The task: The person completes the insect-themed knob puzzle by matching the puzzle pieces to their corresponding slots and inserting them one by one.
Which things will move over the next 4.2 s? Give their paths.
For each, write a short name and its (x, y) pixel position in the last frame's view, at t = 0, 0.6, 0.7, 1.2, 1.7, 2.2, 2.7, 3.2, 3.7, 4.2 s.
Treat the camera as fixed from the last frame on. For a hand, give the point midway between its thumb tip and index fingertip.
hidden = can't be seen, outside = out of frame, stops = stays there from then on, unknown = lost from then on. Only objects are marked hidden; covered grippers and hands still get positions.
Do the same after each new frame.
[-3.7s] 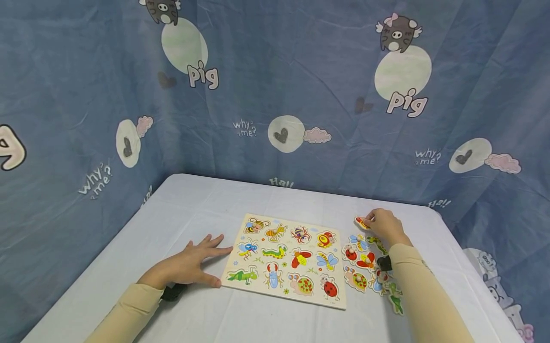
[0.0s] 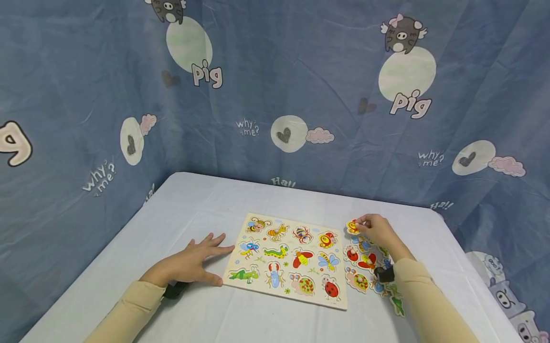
red and yellow insect puzzle piece: (354, 227) (340, 233) (339, 234) (328, 238) stops
right hand: (348, 225) (334, 231) (333, 233) (325, 237) (322, 239) (320, 239) (319, 239) (322, 236) (348, 237) (375, 248)

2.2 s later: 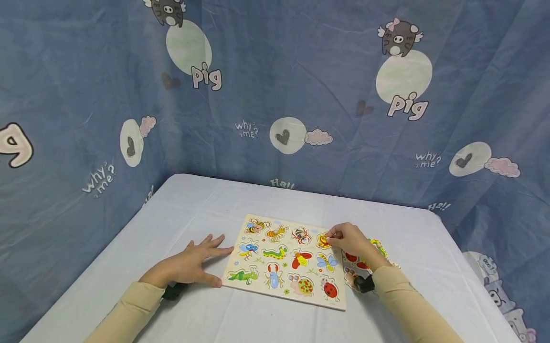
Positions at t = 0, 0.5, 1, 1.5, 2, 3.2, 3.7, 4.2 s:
right hand: (319, 240) (317, 240) (320, 237) (347, 238) (373, 249) (382, 265) (386, 268) (389, 269)

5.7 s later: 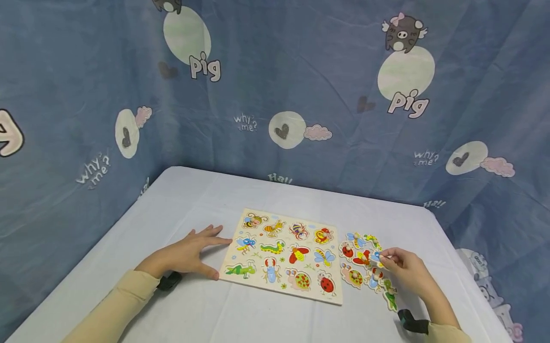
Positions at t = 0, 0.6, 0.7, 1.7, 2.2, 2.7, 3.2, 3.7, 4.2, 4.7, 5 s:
blue and yellow insect puzzle piece: (377, 258) (350, 247) (341, 245) (295, 235) (281, 233) (263, 237) (250, 242) (243, 244) stops
right hand: (371, 257) (342, 247) (334, 244) (291, 234) (275, 232) (259, 233) (245, 239) (238, 243) stops

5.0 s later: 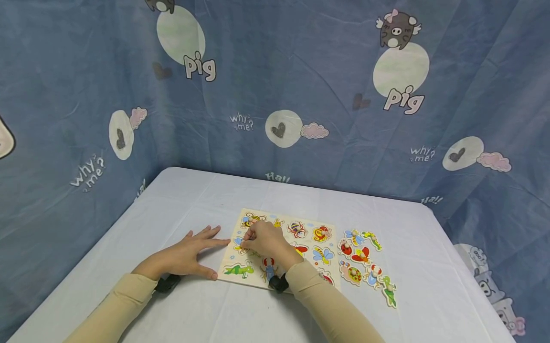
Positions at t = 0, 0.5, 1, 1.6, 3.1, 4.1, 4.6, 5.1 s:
right hand: (235, 244) (236, 244) (258, 226) (307, 212) (363, 236) (365, 239) (372, 241) (375, 243)

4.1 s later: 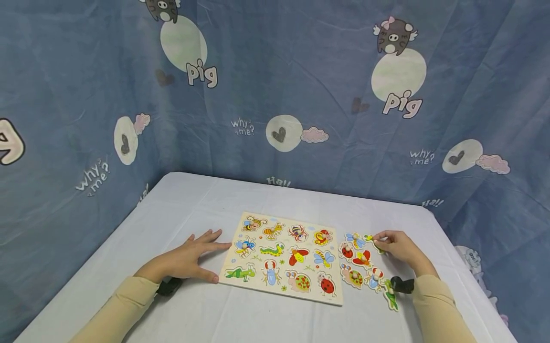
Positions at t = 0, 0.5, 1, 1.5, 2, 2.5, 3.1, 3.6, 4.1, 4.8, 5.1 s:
green caterpillar puzzle piece: (375, 241) (381, 245) (382, 246) (382, 246) (382, 246) (382, 247) (382, 244) (380, 241) (366, 235) (342, 232) (330, 233)
right hand: (365, 242) (373, 244) (376, 246) (375, 245) (375, 246) (374, 246) (376, 244) (372, 241) (360, 234) (337, 230) (325, 231)

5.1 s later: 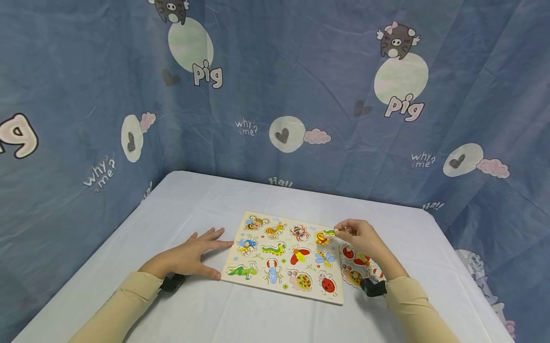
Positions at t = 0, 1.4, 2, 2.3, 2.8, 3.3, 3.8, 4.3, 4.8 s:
green caterpillar puzzle piece: (332, 232) (290, 238) (278, 244) (272, 248) stops
right hand: (326, 231) (286, 237) (273, 241) (267, 245) (265, 247) (266, 249) (274, 244) (299, 239) (331, 243)

